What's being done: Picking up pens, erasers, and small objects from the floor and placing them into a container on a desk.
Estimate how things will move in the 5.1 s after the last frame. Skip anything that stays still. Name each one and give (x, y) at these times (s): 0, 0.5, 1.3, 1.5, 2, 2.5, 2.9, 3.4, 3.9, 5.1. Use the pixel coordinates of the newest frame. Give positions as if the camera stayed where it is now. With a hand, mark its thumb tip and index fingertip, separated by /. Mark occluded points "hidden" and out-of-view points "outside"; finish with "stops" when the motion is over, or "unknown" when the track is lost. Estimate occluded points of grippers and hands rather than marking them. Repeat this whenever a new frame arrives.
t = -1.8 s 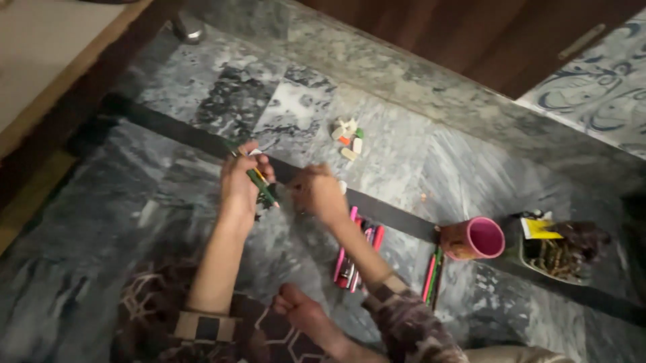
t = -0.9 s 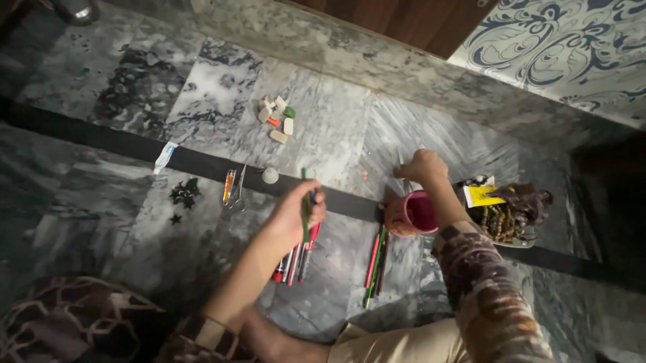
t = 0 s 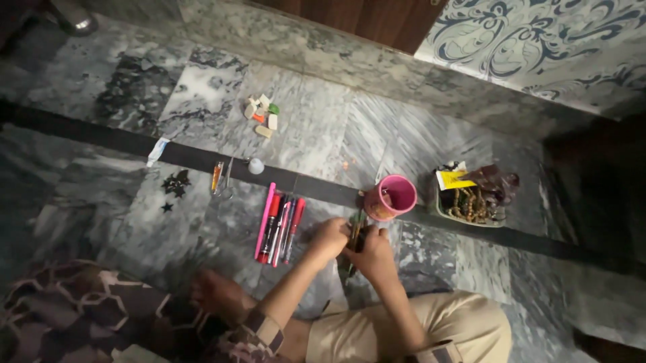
bunch of red and green pencils: (354, 247) (351, 250) (347, 251) (347, 251) (355, 236) (349, 240) (358, 226) (355, 215) (397, 161) (394, 179)
left hand: (344, 233)/(346, 227) (346, 227)/(347, 217) (361, 223)/(354, 211) (361, 218)/(360, 211) (345, 272)/(343, 270) (339, 286)/(342, 282) (356, 228)/(349, 231) (358, 225)/(348, 221) (408, 168)/(405, 162) (411, 171)/(404, 158)
right hand: (344, 249)/(365, 231) (356, 249)/(366, 234) (360, 249)/(364, 234) (363, 249)/(364, 235) (357, 241)/(372, 234) (365, 237)/(371, 241) (368, 240)/(369, 233) (366, 240)/(359, 228) (423, 207)/(438, 185) (405, 213)/(423, 185)

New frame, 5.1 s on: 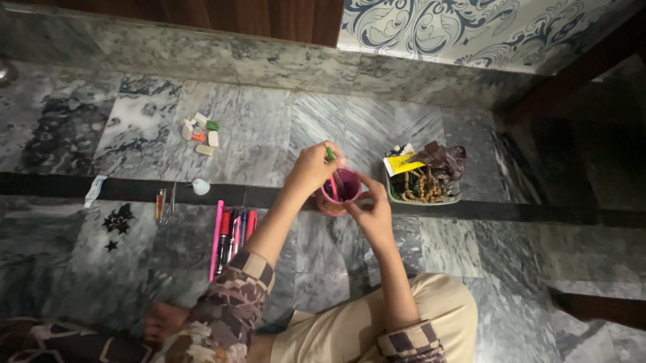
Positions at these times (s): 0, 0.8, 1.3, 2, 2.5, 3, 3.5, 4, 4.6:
bunch of red and green pencils: (333, 173) (338, 170) (331, 158) stops
bunch of pink and red pens and markers: (231, 237) (231, 237) (231, 237) (238, 244) (239, 229) (341, 145) (345, 168) (335, 171) (335, 167)
left hand: (346, 163)/(337, 152) (343, 159)/(338, 140) (286, 172)/(281, 155) (241, 232)/(227, 231) (257, 228)/(244, 218) (352, 156)/(340, 140) (360, 183)/(340, 151) (328, 161)/(320, 151) (349, 179)/(337, 150)
right hand: (346, 205)/(358, 175) (333, 203)/(339, 192) (336, 180)/(342, 177) (253, 244)/(258, 236) (246, 246)/(247, 225) (347, 172)/(354, 144) (361, 185)/(364, 153) (355, 176)/(365, 155) (351, 184)/(355, 156)

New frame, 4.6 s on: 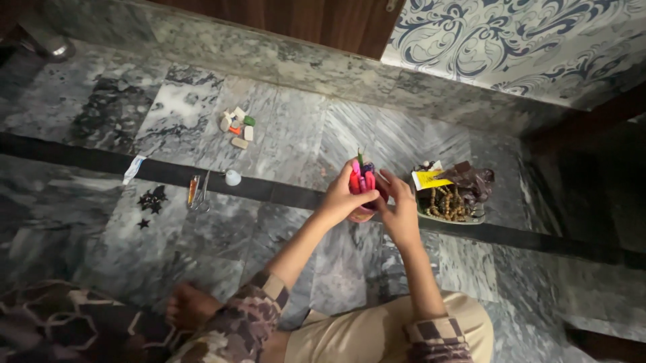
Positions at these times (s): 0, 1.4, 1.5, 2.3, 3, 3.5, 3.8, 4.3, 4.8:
small white bottle: (233, 177) (218, 188) (216, 188) (403, 203) (353, 196) (465, 195) (443, 190) stops
left hand: (375, 192)/(365, 162) (202, 188)/(194, 180) (201, 189)/(194, 180) (253, 183)/(247, 165) (328, 203)/(335, 195) (299, 194)/(306, 186) (317, 166)/(321, 157) (363, 162)/(362, 157) (350, 169)/(343, 163)
right hand: (375, 197)/(383, 171) (223, 191)/(216, 176) (219, 194)/(212, 178) (398, 212)/(399, 192) (362, 203)/(371, 191) (468, 194)/(480, 188) (447, 196)/(454, 189) (408, 191)/(414, 187) (405, 192)/(410, 191)

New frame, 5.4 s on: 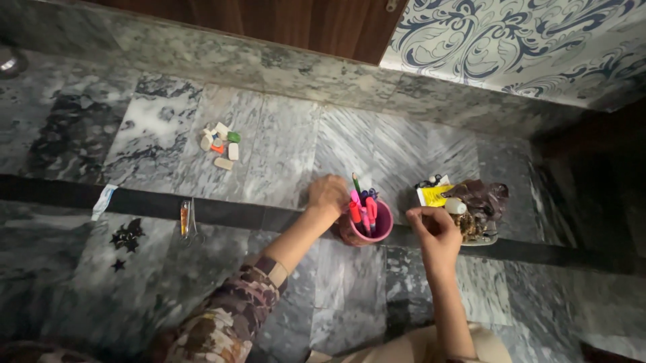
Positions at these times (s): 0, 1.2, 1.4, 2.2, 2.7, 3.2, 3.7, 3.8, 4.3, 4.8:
small metal scissors: (195, 222) (195, 222) (200, 224) (220, 231) (367, 252) (395, 213) (385, 212) (389, 207) (397, 213) (397, 213)
orange and silver nail clipper: (185, 219) (185, 219) (193, 218) (225, 217) (361, 222) hidden hidden hidden hidden hidden
small white and blue wrapper: (104, 202) (104, 202) (104, 202) (104, 202) (104, 202) (104, 202) (104, 202) (104, 202) (104, 202) (119, 198)
left hand: (343, 194)/(339, 194) (341, 181)/(347, 168) (191, 191)/(178, 180) (228, 222)/(211, 226) (362, 235)/(363, 235) (381, 229)/(376, 223) (377, 240)/(374, 218) (359, 225)/(362, 219) (171, 208)/(168, 194) (123, 208)/(109, 196)
right hand: (412, 214)/(415, 214) (429, 218)/(418, 224) (365, 248)/(356, 260) (209, 253)/(216, 226) (347, 269)/(359, 254) (416, 218)/(404, 206) (386, 210)/(385, 197) (398, 211)/(387, 195) (405, 219)/(422, 201) (280, 254)/(284, 248)

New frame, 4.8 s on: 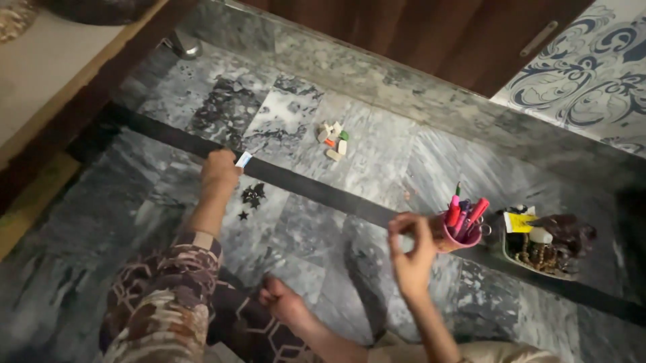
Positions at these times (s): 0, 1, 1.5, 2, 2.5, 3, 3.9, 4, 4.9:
small white and blue wrapper: (243, 160) (454, 245) outside stops
bunch of small black stars: (252, 197) (252, 197) (252, 197) (250, 193) (247, 190) (249, 187) (245, 184) (250, 186) (256, 185)
left hand: (242, 170)/(234, 158) (441, 237)/(445, 230) (523, 285)/(519, 272) (288, 205)/(286, 189) (245, 212)/(249, 175) (247, 203)/(238, 166) (239, 178)/(234, 167) (238, 177)/(238, 172) (255, 191)/(247, 184)
right hand: (392, 227)/(397, 222) (465, 252)/(459, 250) (594, 351)/(594, 341) (395, 258)/(384, 255) (270, 203)/(270, 176) (264, 195)/(265, 174) (246, 193)/(257, 183) (241, 190)/(251, 179) (269, 188)/(278, 170)

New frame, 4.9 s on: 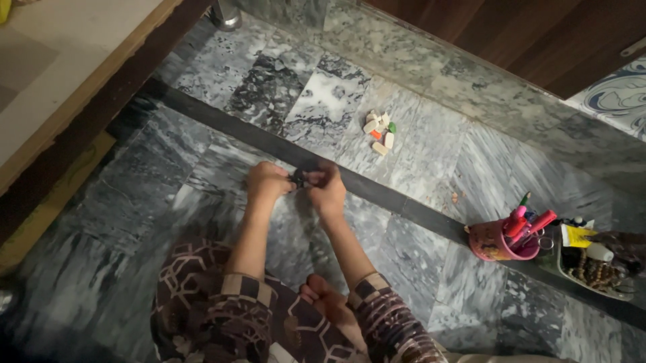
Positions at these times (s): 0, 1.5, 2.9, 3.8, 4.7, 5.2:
bunch of red and green pencils: (525, 201) (525, 201) (520, 188) hidden hidden hidden
bunch of small black stars: (298, 179) (297, 184) outside hidden hidden hidden
left hand: (294, 185)/(285, 177) (294, 188)/(293, 180) outside unknown
right hand: (311, 184)/(320, 165) (306, 187)/(315, 173) (516, 254)/(559, 245) unknown

